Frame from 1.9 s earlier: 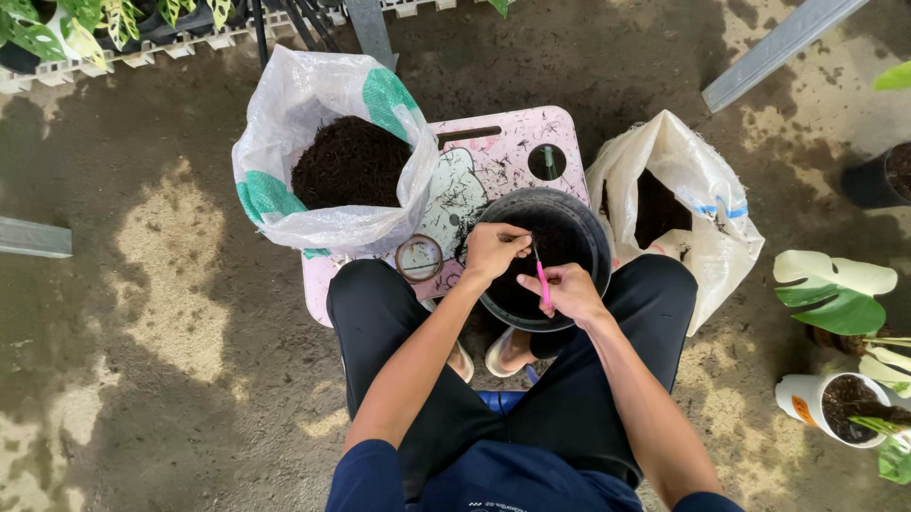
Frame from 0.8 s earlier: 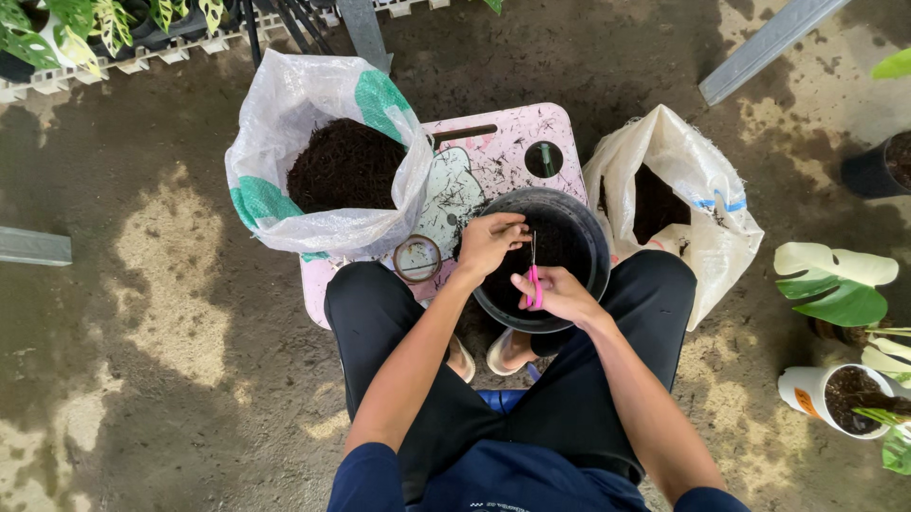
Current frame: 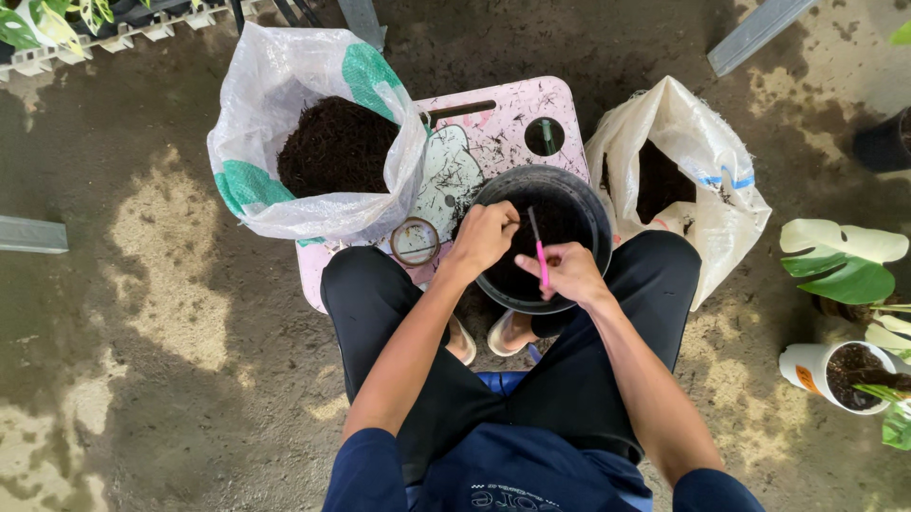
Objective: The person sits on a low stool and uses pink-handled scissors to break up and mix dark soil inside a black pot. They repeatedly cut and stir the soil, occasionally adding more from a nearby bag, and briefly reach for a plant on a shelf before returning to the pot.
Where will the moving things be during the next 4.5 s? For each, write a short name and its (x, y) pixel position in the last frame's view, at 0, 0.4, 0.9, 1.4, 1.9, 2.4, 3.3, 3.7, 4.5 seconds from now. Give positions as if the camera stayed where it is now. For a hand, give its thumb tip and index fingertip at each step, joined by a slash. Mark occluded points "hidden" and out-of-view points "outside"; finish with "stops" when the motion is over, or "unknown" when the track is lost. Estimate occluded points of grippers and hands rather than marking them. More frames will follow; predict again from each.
pink-handled scissors: (539, 252) (573, 228) (530, 259) (566, 231) (582, 233) (539, 258) stops
left hand: (512, 227)/(515, 219) (507, 263)/(508, 262) (514, 219)/(512, 220) (503, 228)/(500, 225) (514, 218)/(514, 214) (522, 217)/(521, 210) (522, 221)/(521, 210) (522, 222)/(522, 216) (526, 232)/(527, 229)
right hand: (524, 256)/(535, 270) (551, 226)/(545, 236) (511, 269)/(523, 279) (549, 233)/(543, 245) (590, 218)/(563, 236) (520, 267)/(527, 275) (516, 266)/(520, 278) (518, 264)/(530, 276) (521, 261)/(523, 271)

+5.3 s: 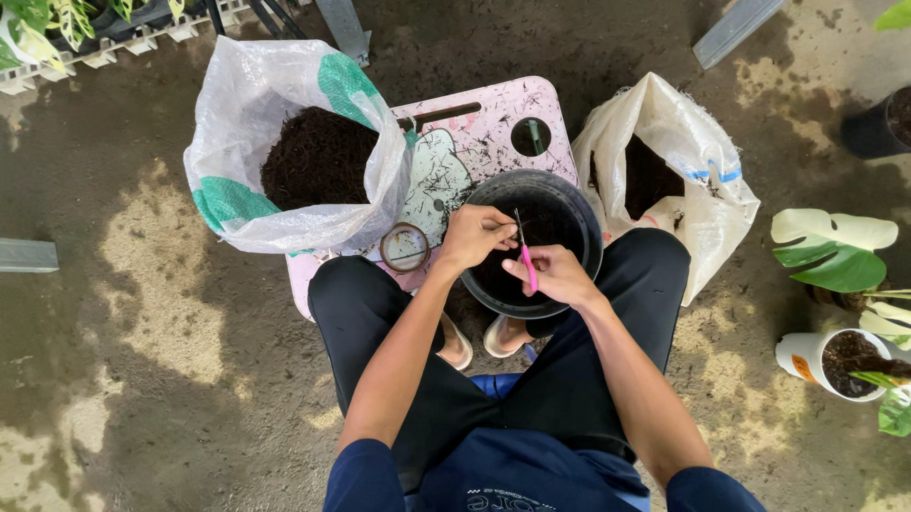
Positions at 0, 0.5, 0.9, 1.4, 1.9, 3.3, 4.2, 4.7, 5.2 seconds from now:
pink-handled scissors: (525, 252) (605, 211) (614, 211) (623, 203) (619, 211) (566, 243) (526, 252) (525, 254) (515, 259)
left hand: (511, 228)/(513, 226) (501, 285)/(506, 218) (496, 251)/(502, 204) (562, 246)/(560, 213) (523, 232)/(534, 205) (520, 202)/(520, 201) (492, 218)/(493, 215) (498, 220)/(500, 218) (501, 223)/(500, 232)
right hand: (508, 266)/(519, 278) (626, 204)/(577, 215) (639, 202)/(590, 217) (640, 199)/(597, 213) (638, 204)/(596, 221) (555, 244)/(549, 259) (506, 262)/(517, 278) (502, 267)/(514, 280) (495, 274)/(508, 277)

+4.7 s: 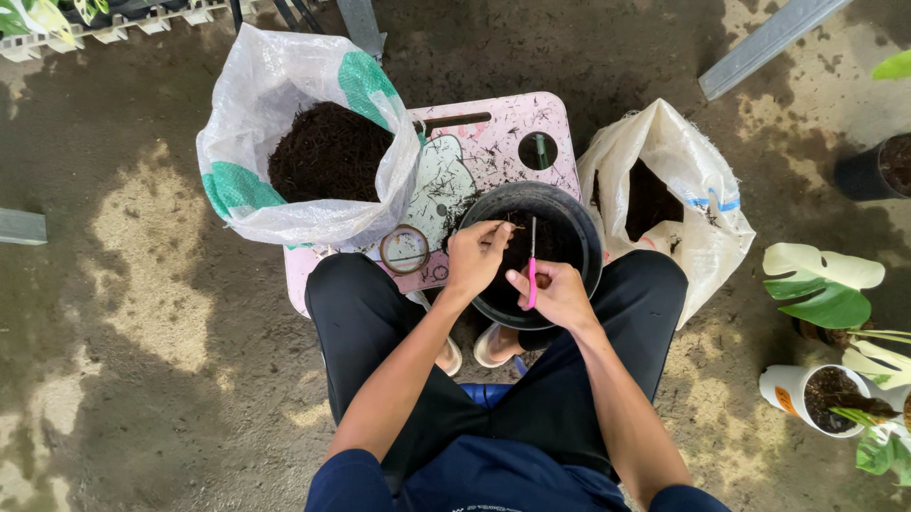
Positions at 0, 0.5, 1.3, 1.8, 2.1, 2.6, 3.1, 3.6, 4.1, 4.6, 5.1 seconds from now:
pink-handled scissors: (532, 263) (522, 267) (527, 269) (589, 241) (595, 232) (597, 235) (594, 243) (596, 241) (599, 237) (596, 242) (563, 264)
left hand: (507, 228)/(508, 226) (509, 230)/(507, 239) (516, 229)/(510, 248) (513, 237)/(512, 226) (532, 259)/(530, 240) (515, 256)/(524, 239) (516, 238)/(519, 220) (543, 257)/(523, 212) (532, 232)/(528, 218) (528, 222)/(532, 212) (525, 229)/(532, 226)
right hand: (508, 275)/(519, 288) (501, 281)/(514, 285) (508, 283)/(519, 293) (570, 262)/(574, 245) (581, 247)/(573, 240) (593, 239)/(574, 243) (597, 242)/(575, 248) (599, 242)/(577, 247) (604, 243)/(580, 245) (599, 244)/(577, 248) (542, 275)/(544, 279)

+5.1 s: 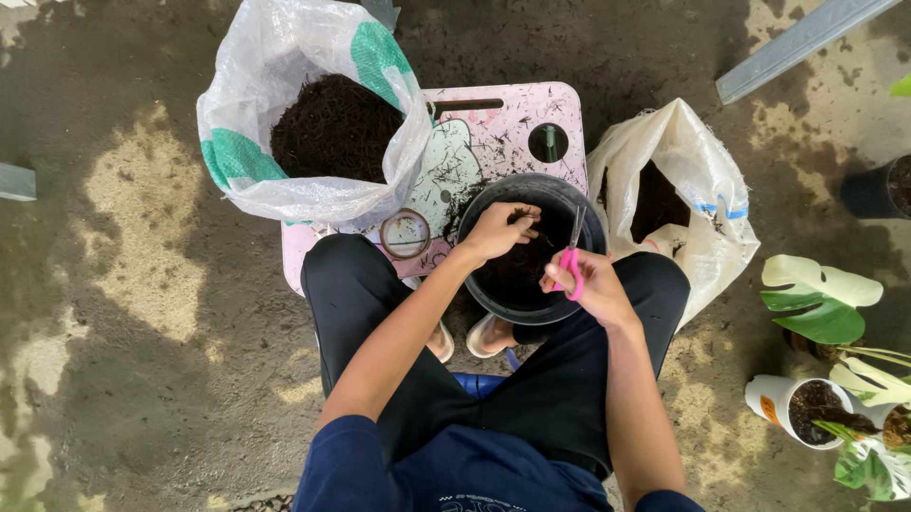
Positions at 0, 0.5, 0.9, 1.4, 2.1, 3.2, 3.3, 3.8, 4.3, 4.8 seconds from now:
pink-handled scissors: (571, 256) (553, 256) (545, 264) (539, 256) (540, 255) (611, 239) (629, 231) (639, 214) (603, 208) (602, 201)
black pot of soil: (531, 249) (531, 249) (531, 249) (531, 249) (531, 249) (531, 249) (535, 248) (555, 231) (534, 216) (532, 211)
left hand: (534, 217)/(541, 214) (530, 216)/(539, 223) (523, 220)/(525, 204) (526, 218)/(530, 209) (527, 223)/(529, 218) (501, 214)/(515, 193) (499, 207)/(504, 189) (480, 204)/(474, 200) (467, 181)/(463, 177) (463, 176)/(458, 172)
right hand: (548, 267)/(550, 271) (527, 266)/(539, 276) (524, 272)/(528, 279) (521, 264)/(522, 272) (521, 262)/(530, 275) (614, 228)/(589, 240) (619, 225)/(605, 231) (619, 209)/(634, 204) (595, 198)/(611, 194) (596, 190)/(612, 184)

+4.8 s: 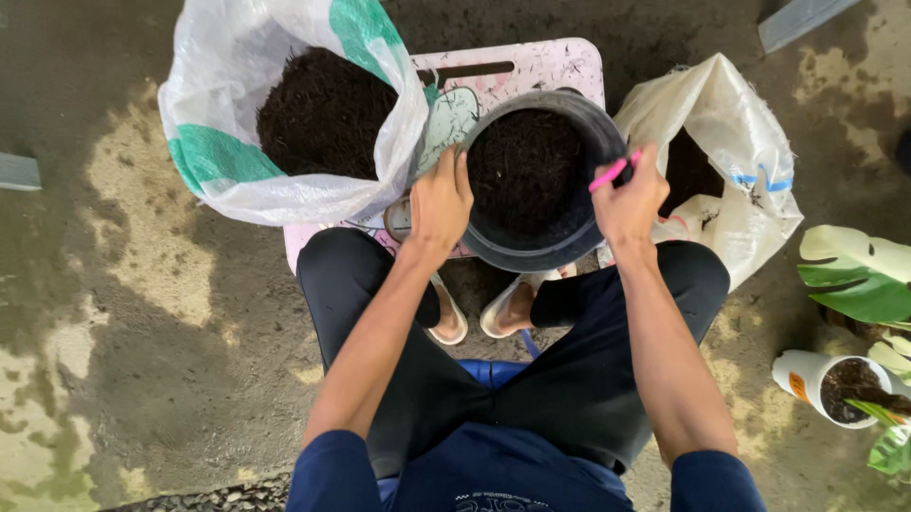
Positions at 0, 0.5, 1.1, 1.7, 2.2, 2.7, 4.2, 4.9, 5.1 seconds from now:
pink-handled scissors: (618, 169) (601, 181) (600, 175) (607, 168) (593, 167) (588, 168) (593, 164) (598, 164) (614, 169)
black pot of soil: (541, 181) (527, 202) (514, 190) (517, 193) (508, 196) (510, 200) (515, 197) stops
left hand: (462, 147)/(457, 143) (453, 175)/(446, 178) (534, 216)/(539, 154) (508, 196)/(525, 145) (531, 221)/(540, 179) (532, 206)/(534, 170) (519, 222)/(539, 168) (500, 207)/(519, 149) (496, 210)/(520, 161)
right hand: (611, 156)/(630, 150) (591, 175)/(610, 166) (578, 179)/(599, 180) (585, 172)/(600, 172) (576, 171)/(593, 172) (576, 173)/(593, 173) (581, 166)/(600, 166) (572, 171)/(602, 161) (585, 174)/(609, 165)

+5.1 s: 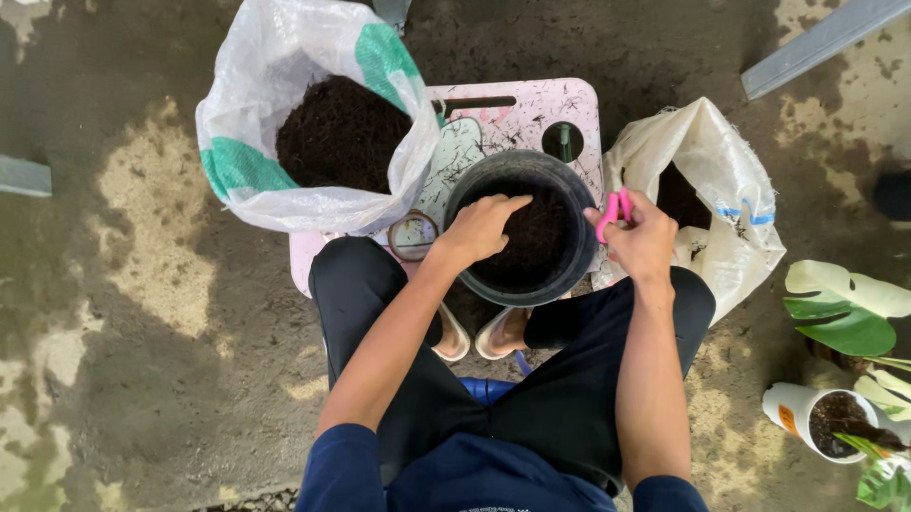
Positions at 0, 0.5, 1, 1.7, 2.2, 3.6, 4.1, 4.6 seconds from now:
pink-handled scissors: (616, 209) (630, 239) (611, 256) (566, 259) (568, 237) (553, 242) (557, 253) (552, 253)
left hand: (502, 241)/(528, 197) (520, 240)/(526, 204) (525, 232)/(531, 207) (538, 216)/(532, 217) (535, 214)/(534, 207) (536, 204)/(526, 195) (536, 215)/(522, 223) (524, 208)/(531, 199)
right hand: (589, 212)/(611, 206) (603, 233)/(623, 223) (586, 247)/(609, 228) (545, 271)/(564, 258) (538, 256)/(551, 252) (529, 257)/(540, 262) (537, 270)/(547, 275) (530, 269)/(542, 274)

